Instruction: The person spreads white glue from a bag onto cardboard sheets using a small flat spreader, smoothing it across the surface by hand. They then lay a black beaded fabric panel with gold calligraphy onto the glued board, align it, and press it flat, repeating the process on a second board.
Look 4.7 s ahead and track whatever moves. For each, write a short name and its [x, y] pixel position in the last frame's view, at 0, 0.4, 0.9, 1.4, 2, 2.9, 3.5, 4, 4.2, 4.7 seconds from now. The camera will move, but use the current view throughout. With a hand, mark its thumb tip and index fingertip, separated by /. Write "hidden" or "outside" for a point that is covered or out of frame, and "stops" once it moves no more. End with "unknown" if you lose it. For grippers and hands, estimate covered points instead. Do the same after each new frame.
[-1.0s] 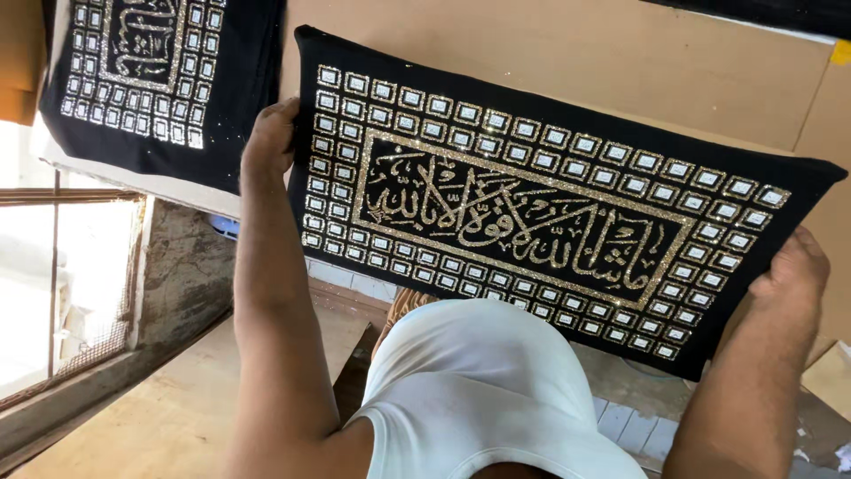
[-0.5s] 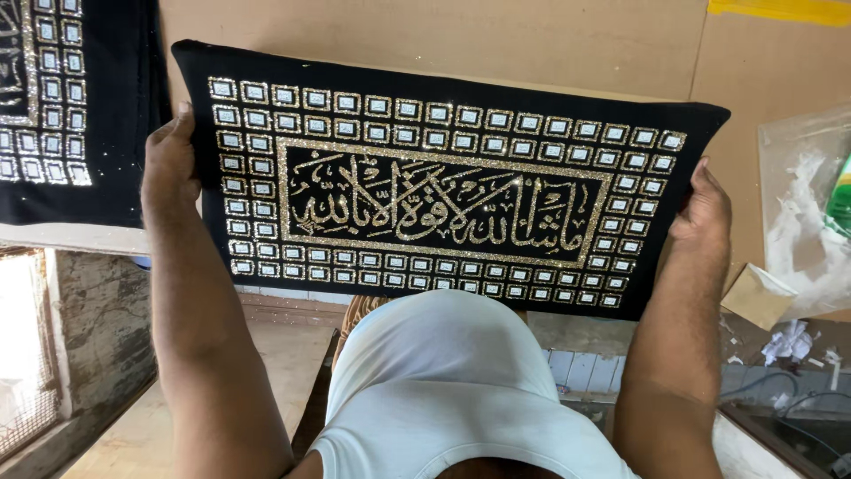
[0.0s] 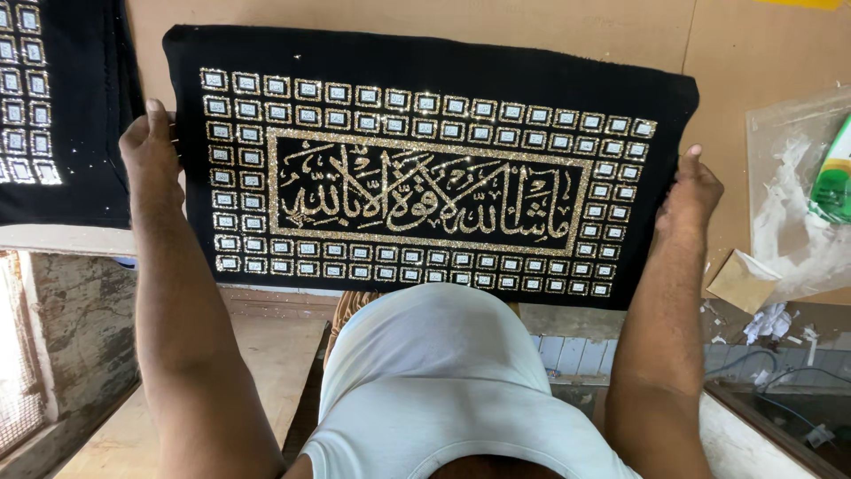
left hand: [158, 98]/[172, 115] [201, 231]/[199, 239] [193, 241]/[195, 247] [193, 232]/[192, 241] [201, 222]/[194, 241] [315, 295]/[258, 224] [294, 269]/[256, 215] [303, 263]/[258, 213] [323, 205]/[280, 155] [287, 97]/[223, 48]
right hand: [690, 147]/[673, 157] [641, 259]/[642, 266] [637, 266]/[633, 270] [630, 253]/[625, 257] [631, 242]/[627, 252] [568, 300]/[598, 258] [581, 280]/[592, 255] [554, 305]/[600, 247] [543, 241]/[593, 191] [595, 135]/[657, 99]

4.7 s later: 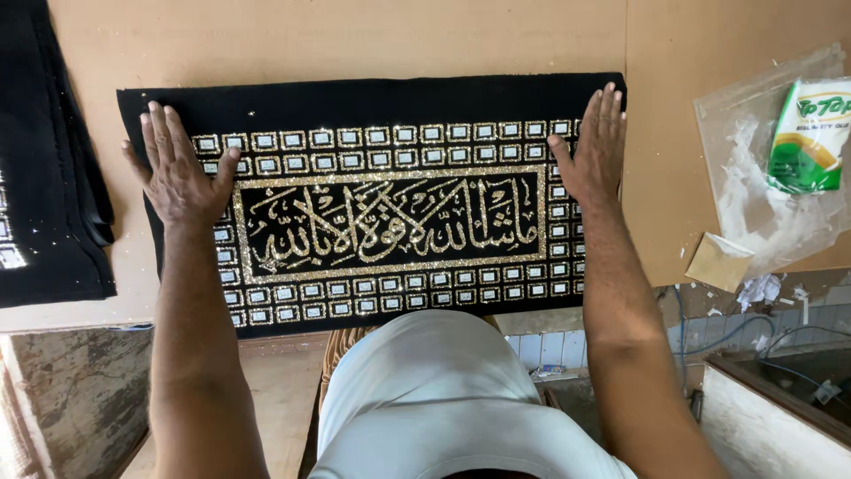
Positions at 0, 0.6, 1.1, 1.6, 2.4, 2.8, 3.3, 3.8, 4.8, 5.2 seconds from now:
black beaded fabric panel with gold calligraphy: [392, 216] [392, 216] [392, 216] [392, 216] [392, 216] [392, 216] [392, 216] [400, 238] outside outside
left hand: [235, 147]/[163, 109] [239, 147]/[163, 110] [236, 148]/[162, 108] [241, 145]/[161, 108] [370, 209]/[325, 163] [405, 274]/[355, 231] [202, 301]/[143, 307] [365, 321]/[379, 312] [397, 148]/[366, 121] outside
right hand: [547, 135]/[600, 91] [493, 128]/[560, 88] [433, 176]/[467, 109] [545, 150]/[612, 126] [531, 257]/[586, 225] [491, 260]/[536, 214] [492, 263]/[535, 218] [496, 283]/[538, 238] [509, 292]/[530, 259] [500, 262]/[524, 226]

